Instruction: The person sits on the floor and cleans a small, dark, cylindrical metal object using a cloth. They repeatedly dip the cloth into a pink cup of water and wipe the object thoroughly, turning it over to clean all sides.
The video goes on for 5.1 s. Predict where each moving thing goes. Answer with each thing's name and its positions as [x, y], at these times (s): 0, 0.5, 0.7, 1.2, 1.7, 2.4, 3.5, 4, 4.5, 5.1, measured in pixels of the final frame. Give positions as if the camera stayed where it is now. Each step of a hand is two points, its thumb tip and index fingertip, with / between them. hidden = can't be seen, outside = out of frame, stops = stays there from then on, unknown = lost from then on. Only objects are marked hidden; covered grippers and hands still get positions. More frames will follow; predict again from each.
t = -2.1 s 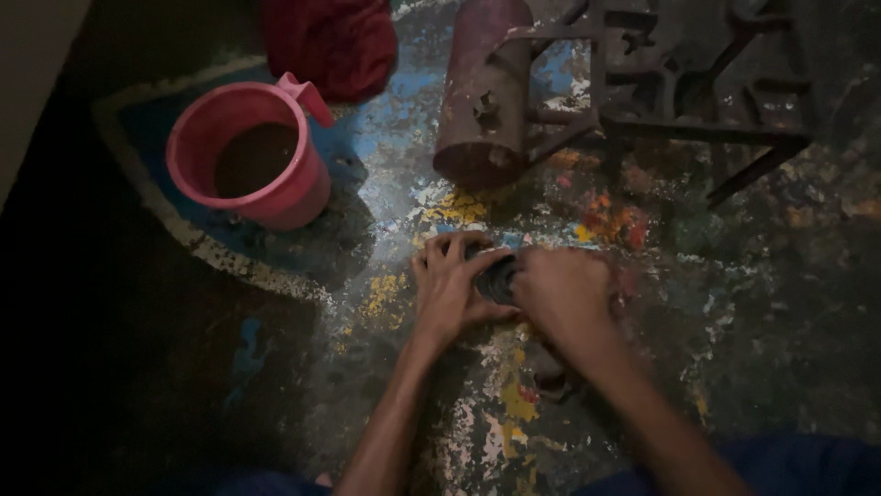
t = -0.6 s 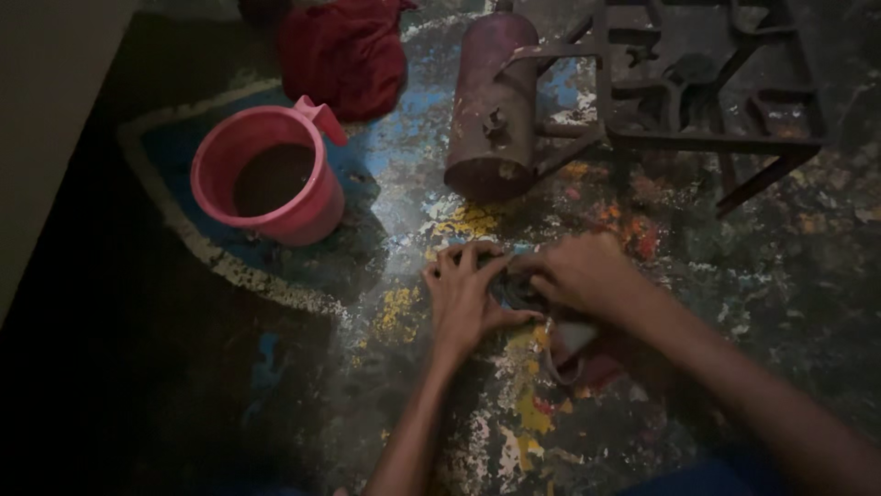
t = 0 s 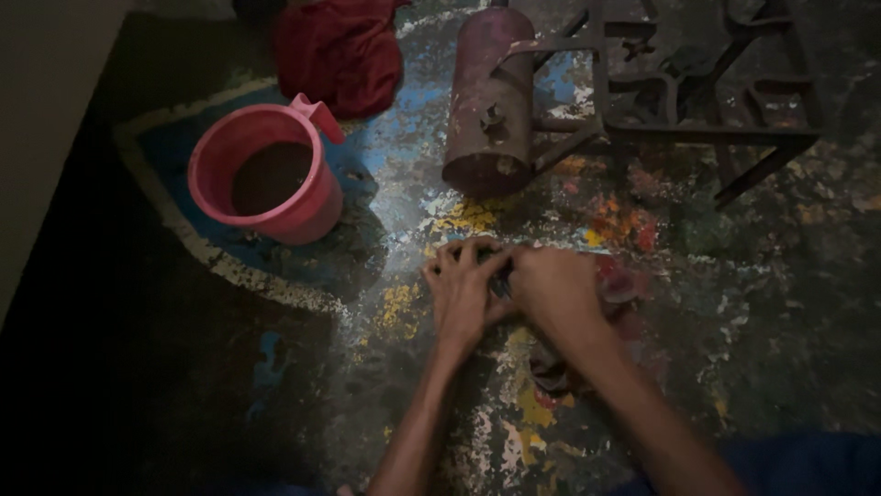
small dark round metal burner cap: [504, 282] [515, 279] [523, 273] [541, 264] [527, 262] [520, 276] [522, 279] [526, 278] [535, 275] [523, 277]
maroon and grey checked cloth: [563, 361] [580, 318] [577, 324] [580, 334] [584, 328] [581, 337] [575, 342] stops
left hand: [526, 315]/[512, 254] [537, 317]/[512, 254] [539, 312]/[513, 252] [549, 301]/[520, 242] [543, 297]/[507, 212] [532, 307]/[513, 245] [534, 315]/[515, 250] [542, 314]/[495, 259] [540, 316]/[515, 254] [545, 313]/[505, 227]
right hand: [517, 293]/[526, 275] [542, 277]/[512, 256] [555, 276]/[536, 251] [579, 269]/[568, 241] [581, 271]/[574, 242] [551, 276]/[536, 250] [551, 278]/[539, 254] [550, 285]/[538, 259] [556, 270]/[541, 254] [551, 274]/[544, 258]

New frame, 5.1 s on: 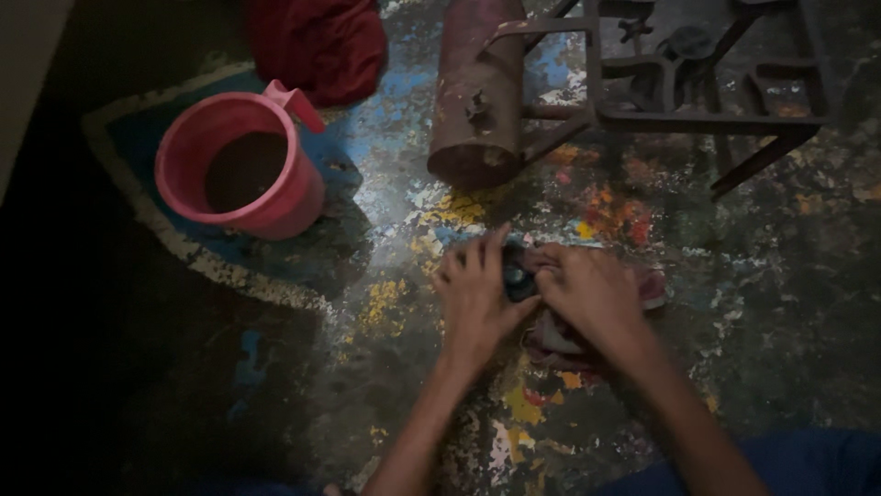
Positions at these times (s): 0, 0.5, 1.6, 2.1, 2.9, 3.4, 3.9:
maroon and grey checked cloth: [566, 336] [613, 303] [572, 341] [574, 347] [619, 308] [573, 350] [573, 344]
left hand: [538, 310]/[498, 221] [520, 307]/[489, 215] [519, 323]/[496, 213] [520, 325]/[501, 215] [515, 322]/[505, 220] [520, 329]/[508, 220] [519, 331]/[514, 222]
right hand: [544, 271]/[538, 254] [509, 287]/[515, 268] [550, 277]/[534, 257] [524, 304]/[513, 293] [514, 304]/[511, 284] [527, 304]/[513, 296] [561, 287]/[542, 274]

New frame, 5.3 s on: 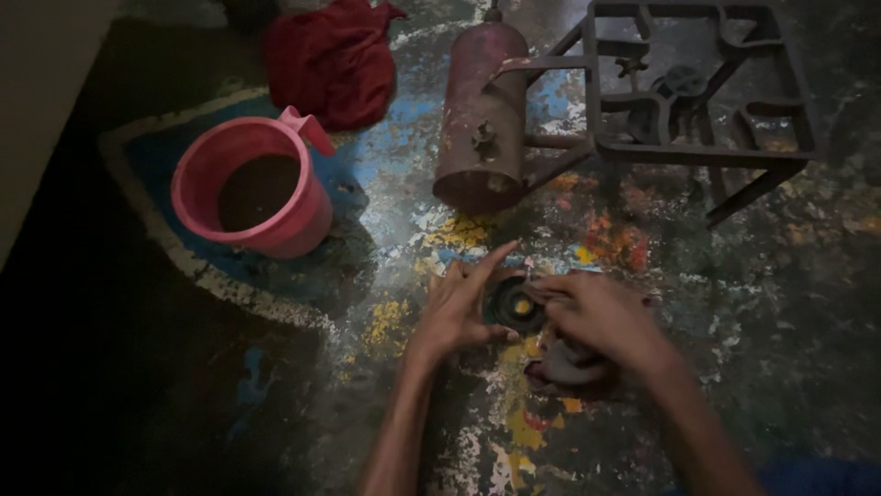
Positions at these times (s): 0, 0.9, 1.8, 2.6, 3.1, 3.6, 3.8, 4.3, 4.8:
small dark round metal burner cap: [519, 303] [489, 269] [497, 273] [471, 276] [453, 271] [481, 296] [484, 297] [466, 281] [485, 299]
maroon and grey checked cloth: [573, 364] [570, 360] [551, 372] [536, 368] [500, 381] [516, 387] [527, 382] [519, 378] [521, 390]
left hand: [517, 350]/[514, 242] [513, 304]/[479, 228] [476, 247]/[508, 245] [448, 245]/[488, 253] [426, 249]/[464, 247] [463, 257]/[478, 234] [451, 249]/[471, 227] [444, 253]/[463, 229] [478, 267]/[512, 274]
right hand: [552, 309]/[536, 287] [536, 289]/[521, 252] [510, 307]/[497, 281] [533, 291]/[508, 256] [485, 320]/[472, 284] [511, 308]/[499, 273] [513, 303]/[493, 267] [506, 307]/[501, 265] [501, 313]/[489, 287]

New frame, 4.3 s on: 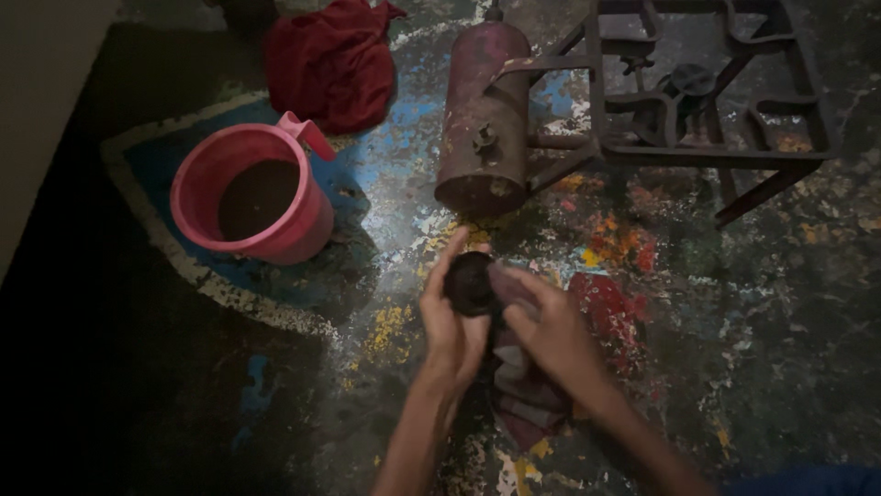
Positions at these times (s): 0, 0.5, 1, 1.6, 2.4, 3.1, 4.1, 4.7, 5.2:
small dark round metal burner cap: [471, 284] [490, 301] [474, 296] [453, 289] [485, 304] [451, 302] [461, 310] [444, 304] [441, 283]
maroon and grey checked cloth: [524, 382] [527, 396] [529, 391] [506, 405] [516, 417] [518, 404] [516, 404] [507, 412] [489, 409]
left hand: [448, 256]/[467, 230] [483, 269]/[517, 275] [457, 257]/[494, 267] [399, 264]/[451, 256] [482, 270]/[518, 285] [439, 265]/[467, 261] [391, 265]/[481, 275] [387, 238]/[466, 264] [395, 261]/[437, 246]
right hand: [511, 310]/[506, 266] [507, 317]/[494, 290] [515, 312]/[494, 281] [490, 352]/[482, 306] [493, 340]/[494, 298] [497, 350]/[468, 319] [492, 333]/[478, 285] [479, 347]/[467, 290] [479, 351]/[470, 305]

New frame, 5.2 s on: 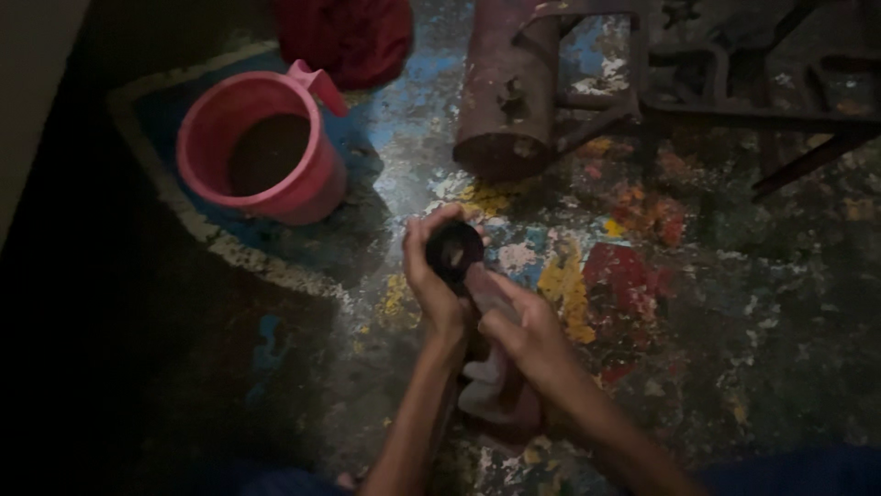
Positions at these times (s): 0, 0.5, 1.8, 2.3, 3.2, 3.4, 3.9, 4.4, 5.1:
small dark round metal burner cap: [454, 252] [481, 259] [475, 275] [456, 261] [457, 251] [488, 260] [462, 252] [481, 245] [477, 246]
maroon and grey checked cloth: [498, 382] [524, 373] [531, 371] [516, 389] [502, 379] [515, 372] [512, 391] [519, 381] [522, 375]
left hand: [408, 228]/[452, 214] [459, 224]/[485, 216] [443, 206]/[513, 246] [384, 234]/[461, 240] [401, 224]/[469, 213] [451, 225]/[504, 217] [439, 225]/[464, 212] [465, 213]/[489, 206] [459, 209]/[486, 208]
right hand: [490, 323]/[482, 276] [520, 297]/[517, 250] [502, 309]/[490, 260] [486, 306]/[484, 261] [486, 308]/[488, 265] [510, 285]/[512, 235] [490, 312]/[492, 258] [506, 298]/[509, 248] [513, 294]/[511, 242]

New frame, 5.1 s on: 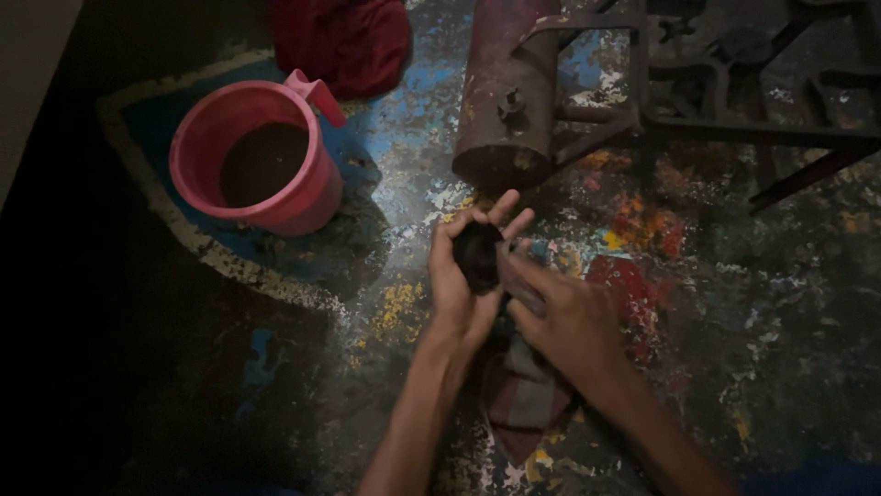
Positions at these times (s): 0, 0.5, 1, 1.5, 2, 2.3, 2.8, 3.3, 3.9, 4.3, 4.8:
small dark round metal burner cap: [478, 255] [498, 268] [502, 260] [503, 269] [504, 279] [492, 280] [457, 262] [488, 278] [503, 265] [483, 270] [481, 266]
maroon and grey checked cloth: [524, 387] [561, 365] [529, 387] [542, 362] [546, 357] [547, 368] [518, 388] [537, 374] [537, 368] [537, 383] [536, 378]
left hand: [460, 218]/[487, 217] [478, 226]/[529, 244] [481, 239]/[509, 248] [511, 245]/[526, 250] [487, 240]/[527, 242] [470, 241]/[493, 266] [416, 236]/[470, 233] [475, 234]/[516, 243] [474, 242]/[518, 224] [457, 241]/[472, 212] [457, 216]/[514, 237]
right hand: [514, 304]/[512, 251] [539, 295]/[533, 273] [513, 323]/[500, 302] [539, 304]/[528, 290] [538, 293]/[525, 250] [535, 302]/[509, 257] [496, 338]/[485, 288] [522, 302]/[515, 249] [498, 290]/[522, 230] [484, 316]/[506, 250] [512, 302]/[512, 247]

